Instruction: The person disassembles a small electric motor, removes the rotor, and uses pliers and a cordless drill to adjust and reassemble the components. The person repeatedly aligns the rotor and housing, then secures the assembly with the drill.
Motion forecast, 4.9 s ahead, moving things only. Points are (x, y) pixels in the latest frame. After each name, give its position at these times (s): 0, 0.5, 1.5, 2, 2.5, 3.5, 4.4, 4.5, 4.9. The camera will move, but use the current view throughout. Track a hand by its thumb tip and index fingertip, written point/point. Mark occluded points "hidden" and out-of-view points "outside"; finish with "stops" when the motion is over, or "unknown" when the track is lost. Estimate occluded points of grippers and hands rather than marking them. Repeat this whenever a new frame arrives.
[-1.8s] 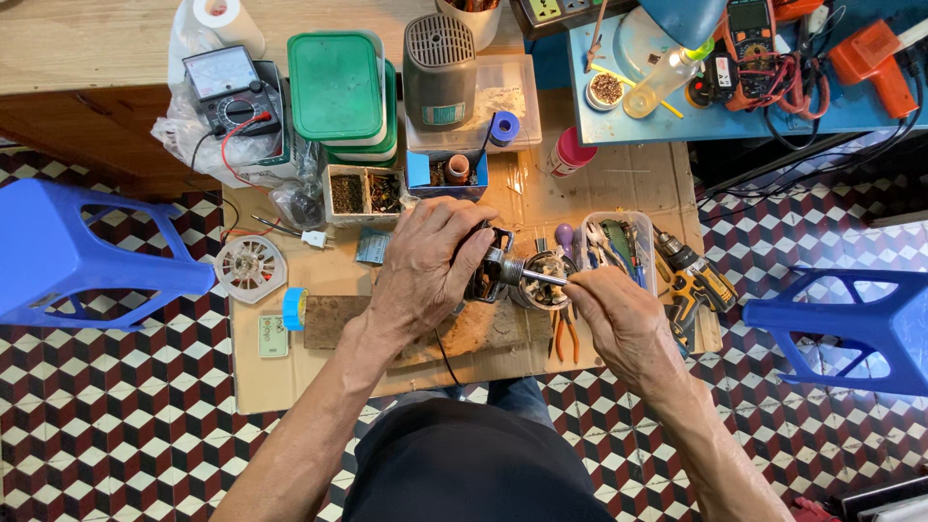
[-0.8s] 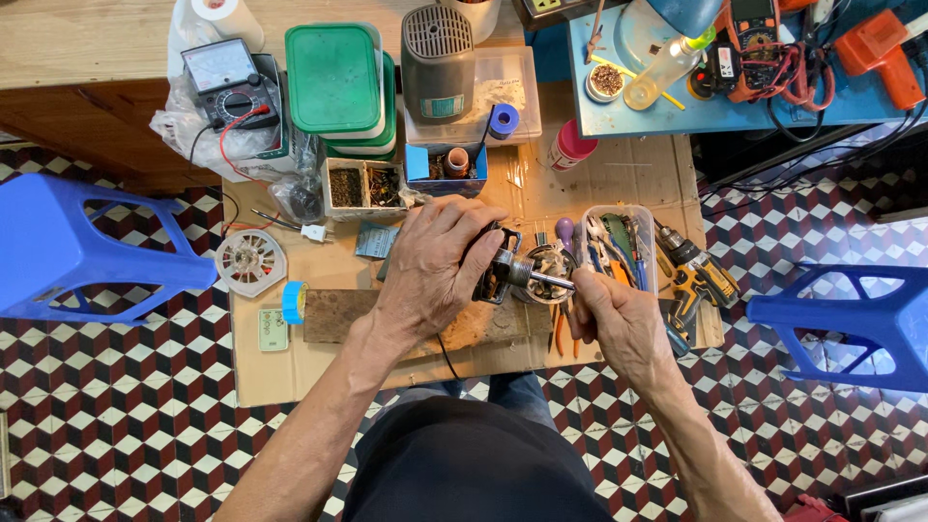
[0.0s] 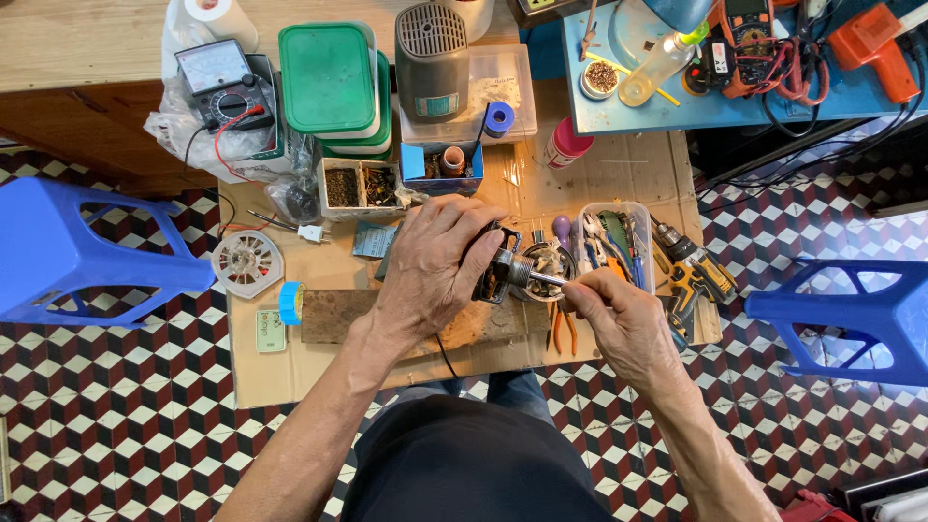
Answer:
small electric motor with shaft: (497, 268) (496, 267) (495, 263) (498, 266) (499, 269) (492, 276) (492, 249) (494, 237) (511, 217)
blue-handled pliers: (616, 235) (616, 235) (616, 235) (616, 235) (616, 235) (616, 235) (616, 235) (611, 227) (654, 189)
left hand: (496, 237)/(498, 215) (494, 235)/(495, 214) (494, 233)/(498, 210) (497, 236)/(499, 211) (498, 240)/(498, 215) (514, 329)/(500, 217) (521, 287)/(464, 212) (524, 274)/(468, 199) (542, 250)/(485, 178)
right hand: (574, 291)/(569, 296) (574, 291)/(567, 292) (577, 283)/(566, 294) (581, 275)/(571, 313) (589, 271)/(581, 324) (596, 263)/(581, 306) (574, 263)/(595, 237) (577, 259)/(593, 236) (642, 225)/(672, 175)

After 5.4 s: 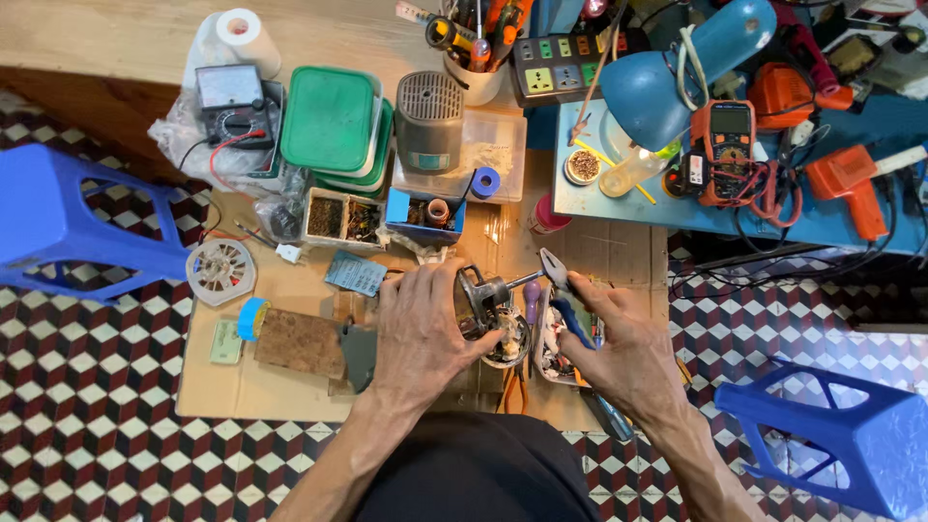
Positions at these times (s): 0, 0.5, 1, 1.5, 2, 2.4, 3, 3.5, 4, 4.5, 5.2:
small electric motor with shaft: (478, 302) (467, 312) (449, 323) (450, 313) (462, 305) (462, 300) (481, 299) (493, 307) (510, 304) (511, 294) (505, 301)
blue-handled pliers: (571, 299) (570, 320) hidden hidden hidden hidden hidden hidden (583, 313) (583, 315) (606, 324)
round can stuffed with rag scraps: (506, 341) (506, 341) (506, 341) (506, 341) (506, 341) (506, 341) (506, 341) (506, 341) (506, 341) (506, 341) (529, 345)
left hand: (500, 336)/(461, 264) (492, 346)/(457, 271) (463, 370)/(453, 284) (464, 366)/(456, 267) (481, 310)/(460, 255) (474, 284)/(457, 257) (495, 283)/(477, 261) (506, 362)/(499, 254) (513, 350)/(507, 254) (513, 342)/(509, 247) (510, 354)/(509, 247)
right hand: (562, 339)/(573, 272) (564, 333)/(580, 306) (535, 337)/(532, 300) (535, 326)/(537, 312) (545, 317)/(552, 335) (540, 320)/(548, 313) (563, 295)/(564, 334) (584, 296)/(575, 329) (559, 341)/(574, 305) (587, 328)/(563, 319) (577, 341)/(571, 345)

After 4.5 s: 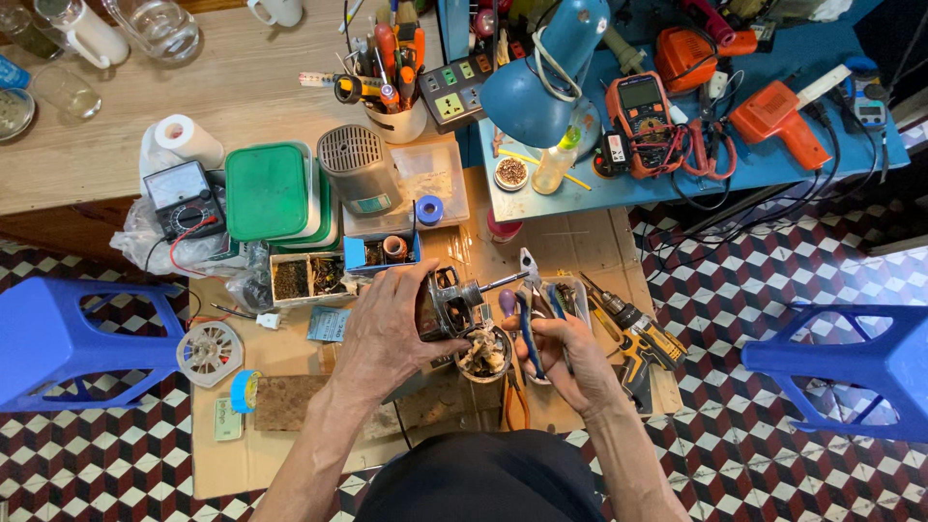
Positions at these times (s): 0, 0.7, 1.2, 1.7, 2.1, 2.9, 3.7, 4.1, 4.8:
small electric motor with shaft: (447, 304) (439, 312) (416, 330) (404, 335) (406, 336) (414, 331) (422, 325) (428, 330) (429, 317)
blue-handled pliers: (534, 307) (568, 310) hidden hidden hidden hidden hidden hidden (553, 297)
left hand: (461, 349)/(432, 261) (459, 362)/(427, 261) (436, 384)/(412, 282) (417, 389)/(402, 285) (417, 391)/(402, 289) (425, 384)/(400, 274) (441, 364)/(416, 286) (446, 371)/(418, 292) (455, 357)/(417, 277)
right hand: (539, 319)/(517, 316) (543, 334)/(540, 338) (549, 313)/(543, 298) (489, 330)/(492, 318) (499, 309)/(525, 349) (503, 298)/(527, 347) (504, 287)/(521, 328) (515, 285)/(538, 324) (536, 331)/(533, 298)

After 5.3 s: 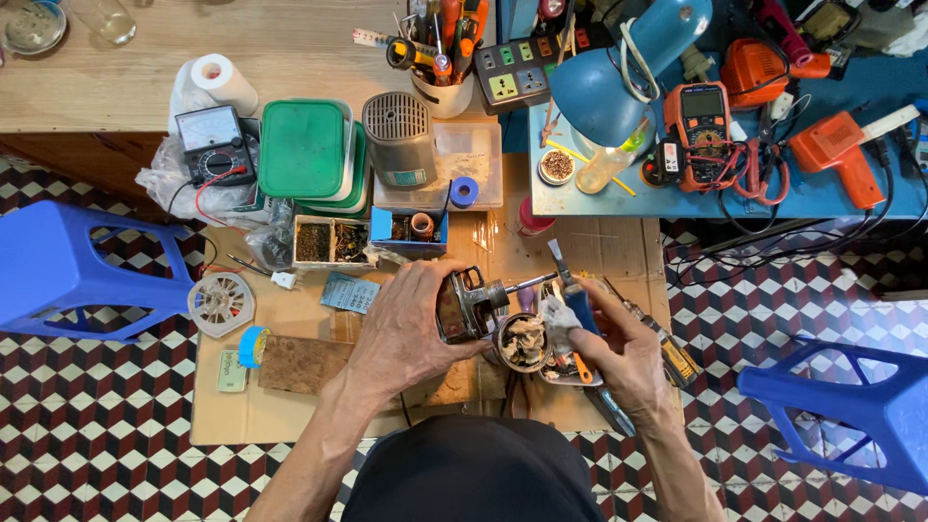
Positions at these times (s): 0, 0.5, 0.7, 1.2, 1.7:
small electric motor with shaft: (465, 304) (453, 308) (456, 311) (447, 286) (452, 251)
blue-handled pliers: (573, 293) (561, 296) (596, 309) (599, 349) (424, 370)
left hand: (483, 346)/(462, 264) (476, 350)/(448, 268) (481, 352)/(450, 267) (462, 333)/(438, 245) (458, 304)/(432, 220)
right hand: (587, 330)/(595, 281) (568, 334)/(576, 284) (573, 328)/(592, 307) (579, 370)/(580, 350) (406, 396)/(423, 376)

